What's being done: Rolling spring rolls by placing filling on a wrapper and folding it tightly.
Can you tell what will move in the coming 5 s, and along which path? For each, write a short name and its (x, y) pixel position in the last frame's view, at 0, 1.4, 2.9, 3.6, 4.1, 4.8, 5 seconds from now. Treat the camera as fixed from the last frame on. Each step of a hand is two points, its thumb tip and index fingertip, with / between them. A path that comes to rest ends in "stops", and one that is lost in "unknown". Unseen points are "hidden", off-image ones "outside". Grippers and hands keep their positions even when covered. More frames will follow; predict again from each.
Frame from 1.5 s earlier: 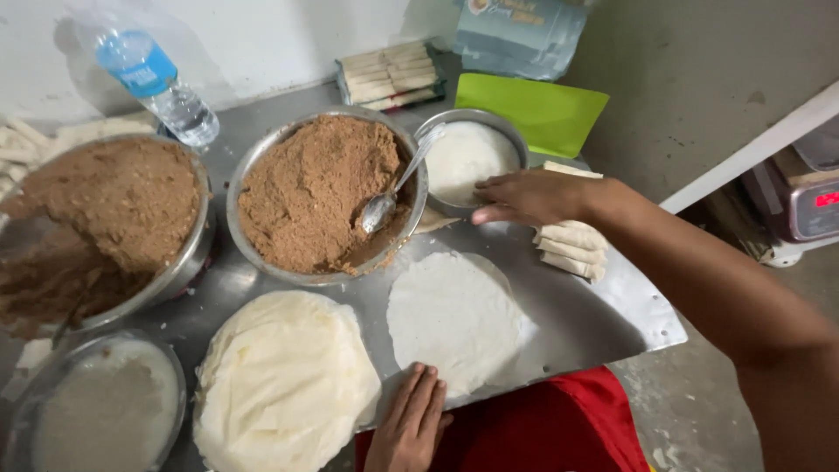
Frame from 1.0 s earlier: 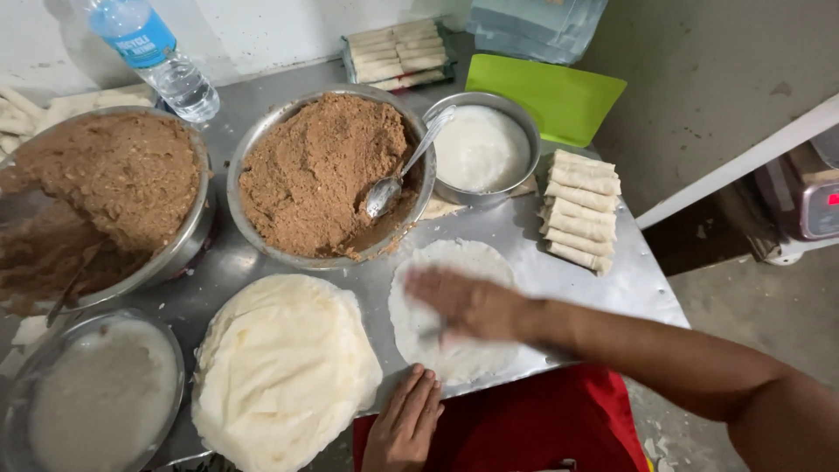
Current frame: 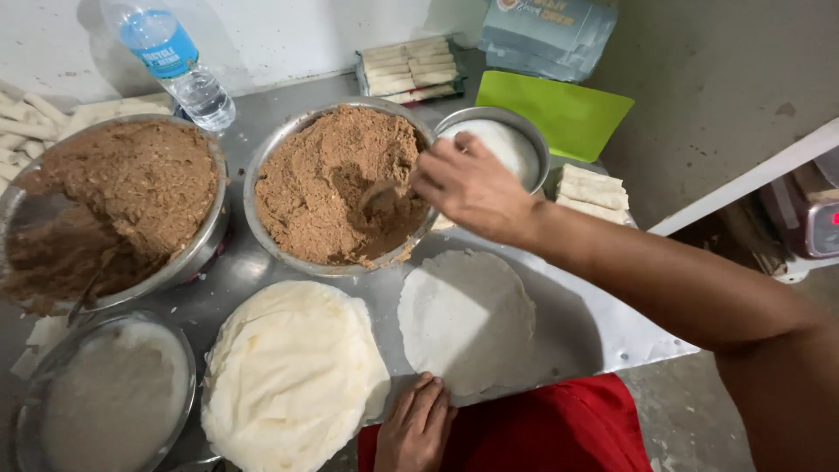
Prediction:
metal spoon: (393, 194) (520, 304) (435, 208) stops
spring roll wrapper: (465, 321) (465, 321) (463, 296) (467, 306) (484, 314) (481, 323) (481, 335)
left hand: (453, 406)/(447, 392) (481, 386)/(455, 327) (455, 328)/(458, 317) (429, 369)/(436, 343) (462, 370)/(459, 369) (498, 386)/(497, 361) (492, 393)/(492, 379)
right hand: (429, 185)/(428, 193) (536, 295)/(552, 281) (464, 329)/(462, 315) (514, 342)/(492, 321) (537, 335)/(519, 318) (531, 382)/(512, 351) (525, 382)/(506, 367)

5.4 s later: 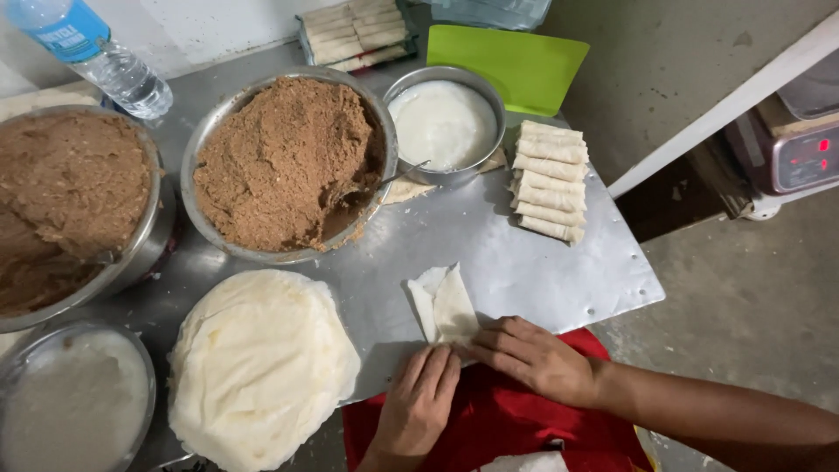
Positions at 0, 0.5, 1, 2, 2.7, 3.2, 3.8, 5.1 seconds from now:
spring roll wrapper: (444, 311) (441, 302) (438, 291) (470, 260) hidden hidden hidden hidden
spring roll wrapper: hidden hidden hidden (256, 355) (412, 365) (435, 264) (429, 293) (429, 293)
left hand: (447, 368)/(454, 357) (447, 351)/(441, 331) (441, 361)/(445, 318) (417, 321)/(401, 292) (380, 364)/(393, 361) (380, 298)/(395, 267) (384, 352)/(389, 315) (277, 323)/(255, 308)
right hand: (488, 358)/(467, 344) (486, 340)/(463, 319) (481, 346)/(455, 316) (497, 252)/(498, 267) (448, 361)/(419, 322) (498, 247)/(480, 237) (437, 207)/(429, 150) (427, 266)/(409, 230)

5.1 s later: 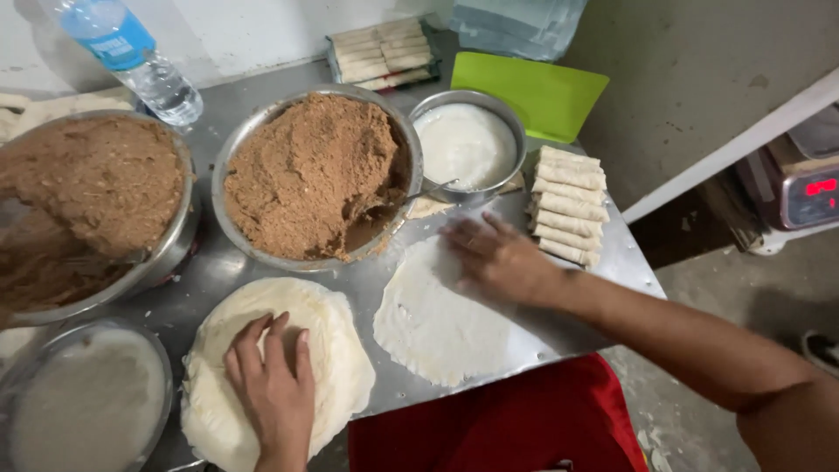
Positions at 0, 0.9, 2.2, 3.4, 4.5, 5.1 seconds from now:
metal spoon: (401, 202) (371, 200) (472, 307) (392, 200) (407, 195) (407, 195)
spring roll wrapper: (446, 312) (446, 312) (446, 312) (450, 281) (452, 287) (473, 325)
left hand: (303, 333)/(283, 317) (301, 334)/(290, 321) (473, 393)/(450, 351) (427, 290)/(424, 291) (421, 332)/(429, 323) (450, 379)/(452, 362)
right hand: (452, 284)/(436, 247) (402, 183)/(407, 192) (502, 289)/(517, 287) (437, 230)/(423, 221) (496, 296)/(486, 289) (540, 350)/(529, 334)

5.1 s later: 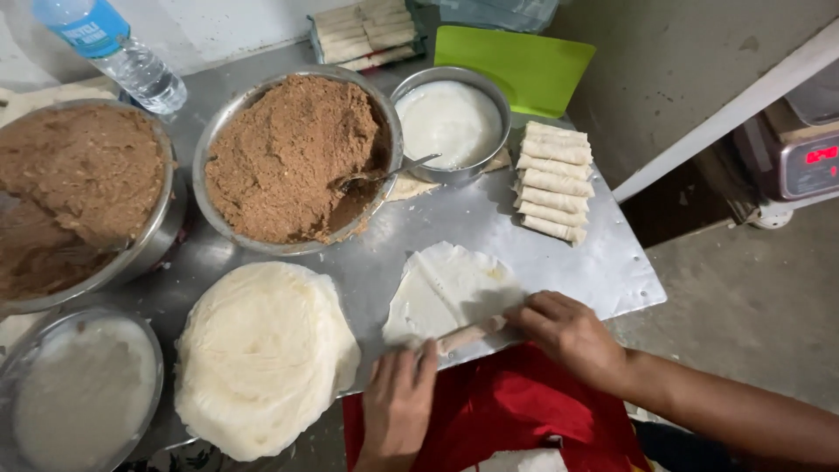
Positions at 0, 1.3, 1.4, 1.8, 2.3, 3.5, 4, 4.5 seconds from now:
spring roll wrapper: (452, 304) (437, 297) (438, 293) (434, 286) (427, 272) (548, 171) (557, 159) (557, 159)
spring roll wrapper: hidden hidden hidden hidden hidden hidden (231, 345) (264, 442)
left hand: (429, 357)/(430, 341) (441, 341)/(438, 318) (436, 328)/(432, 313) (429, 321)/(423, 297) (424, 299)/(411, 258) (306, 357)/(296, 346) (193, 369)/(198, 366) (250, 435)/(258, 422)
right hand: (518, 327)/(507, 312) (470, 320)/(457, 307) (464, 304)/(456, 294) (454, 301)/(447, 289) (437, 325)/(415, 246) (507, 188)/(510, 165) (434, 296)/(424, 279) (409, 331)/(385, 267)

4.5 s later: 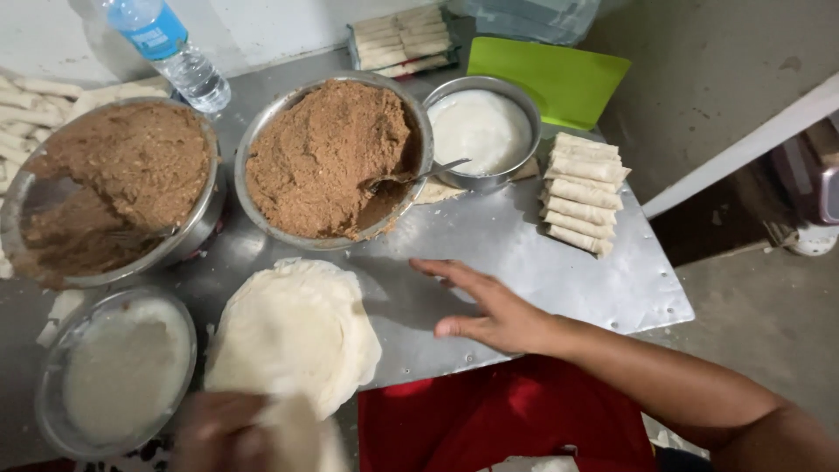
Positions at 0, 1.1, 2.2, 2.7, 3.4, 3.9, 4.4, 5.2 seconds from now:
spring roll wrapper: (299, 426) (475, 275) (493, 297) (483, 298) (480, 314) (507, 281) (487, 286) (480, 310)
thin stack of wrappers: hidden hidden hidden (438, 321) (428, 348) (354, 344) (291, 357) (291, 357)
left hand: (286, 418)/(294, 406) (410, 312)/(403, 300) (444, 327)/(439, 315) (426, 321)/(429, 318) (402, 324)/(397, 318) (271, 367)/(273, 352) (438, 355)/(438, 340) (443, 336)/(441, 331)
right hand: (440, 330)/(417, 268) (464, 344)/(457, 335) (469, 320)/(466, 319) (492, 294)/(478, 295) (491, 296)/(485, 300) (550, 237)/(539, 241) (469, 329)/(476, 328) (473, 331)/(469, 308)

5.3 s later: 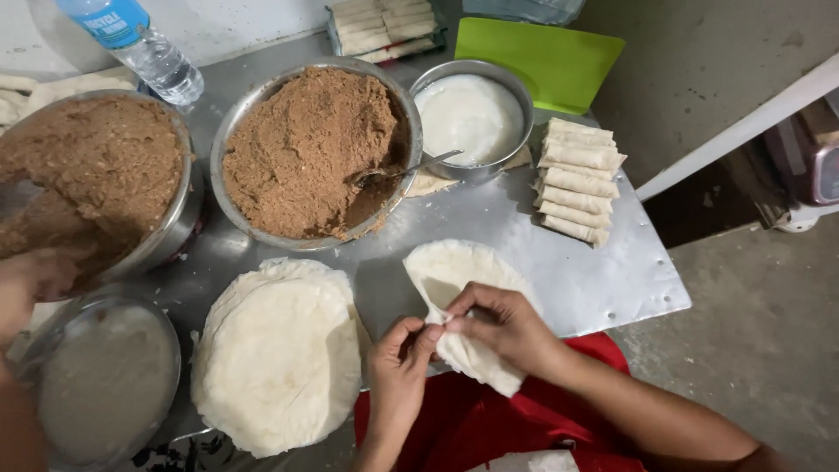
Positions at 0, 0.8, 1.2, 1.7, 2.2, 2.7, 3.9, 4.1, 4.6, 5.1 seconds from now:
metal spoon: (402, 170) (402, 170) (402, 170) (402, 170) (402, 170) (402, 170) (402, 170) (402, 170) (402, 170) (371, 175)
spring roll wrapper: (472, 308) (463, 333) (461, 346) (470, 325) (456, 337) (508, 288) (443, 297) stops
spring roll wrapper: hidden hidden (421, 373) (429, 365) (426, 359) (283, 352) (275, 365) stops
left hand: (438, 330)/(441, 337) (428, 335)/(440, 316) (413, 313)/(409, 301) (382, 329)/(392, 335) (413, 322)/(408, 326) (231, 357)/(203, 347) (464, 372)/(457, 364) (453, 379)/(461, 372) stops
right hand: (448, 328)/(447, 322) (463, 298)/(461, 274) (464, 299)/(451, 296) (471, 290)/(484, 298) (454, 300)/(463, 267) (502, 273)/(493, 266) (464, 205)/(451, 176) (422, 336)/(412, 318) (444, 293)/(429, 238) (409, 155)/(408, 162)

